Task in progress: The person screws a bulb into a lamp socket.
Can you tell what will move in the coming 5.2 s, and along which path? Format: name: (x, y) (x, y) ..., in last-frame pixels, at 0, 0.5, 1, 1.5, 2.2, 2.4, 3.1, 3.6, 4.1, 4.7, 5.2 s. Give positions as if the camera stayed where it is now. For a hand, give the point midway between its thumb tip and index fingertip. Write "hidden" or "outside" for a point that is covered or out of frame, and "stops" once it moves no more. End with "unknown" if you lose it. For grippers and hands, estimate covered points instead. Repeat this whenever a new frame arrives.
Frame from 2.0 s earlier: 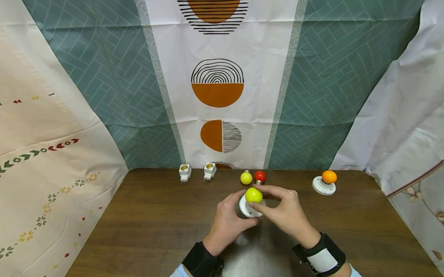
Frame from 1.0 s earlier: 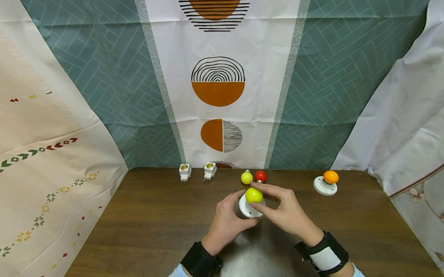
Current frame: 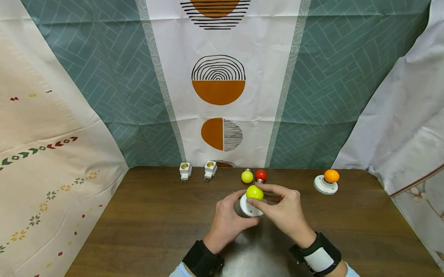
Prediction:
yellow-green bulb: (255, 194) (255, 195) (257, 193) (253, 189) (248, 186) (250, 187) (259, 196) (260, 199) (262, 197) (282, 177) (296, 177)
round white lamp socket: (250, 205) (251, 206) (253, 202) (250, 200) (249, 198) (250, 199) (257, 206) (257, 208) (257, 205) (275, 184) (290, 184)
left hand: (253, 204) (254, 204) (252, 203) (248, 199) (245, 197) (247, 199) (252, 205) (253, 207) (252, 204) (244, 201) (240, 199)
right hand: (251, 194) (251, 196) (254, 192) (252, 191) (260, 196) (261, 197) (258, 207) (256, 209) (256, 206) (274, 186) (289, 187)

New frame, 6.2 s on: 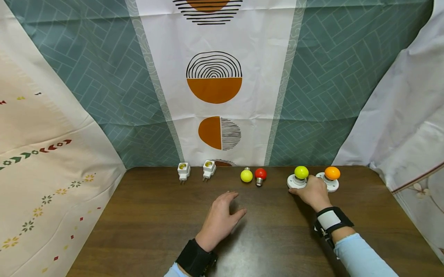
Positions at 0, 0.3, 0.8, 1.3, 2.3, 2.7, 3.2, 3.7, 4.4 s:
left hand: (240, 202) (241, 204) (241, 204) (234, 194) (210, 170) (209, 168) (210, 171) (207, 171) (206, 171)
right hand: (297, 187) (297, 187) (298, 188) (300, 175) (271, 188) stops

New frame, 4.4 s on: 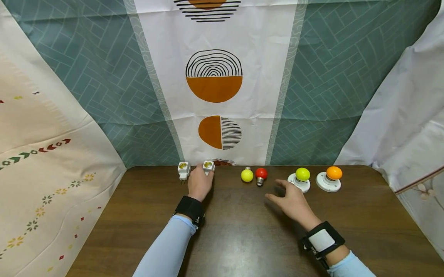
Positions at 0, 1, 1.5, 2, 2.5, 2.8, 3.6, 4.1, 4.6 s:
white plug-in lamp socket: (209, 167) (228, 171) (234, 184) (234, 188) (236, 189) (237, 192) (241, 196) (244, 196) (246, 197)
red bulb: (261, 175) (261, 175) (261, 175) (260, 174) (263, 177) (265, 180) (273, 181) (272, 180) (265, 181)
left hand: (206, 171) (226, 173) (231, 187) (232, 190) (233, 190) (235, 194) (239, 197) (243, 197) (245, 198)
right hand: (270, 188) (265, 182) (263, 177) (258, 174) (258, 176) (260, 180) (268, 179) (267, 179) (261, 183)

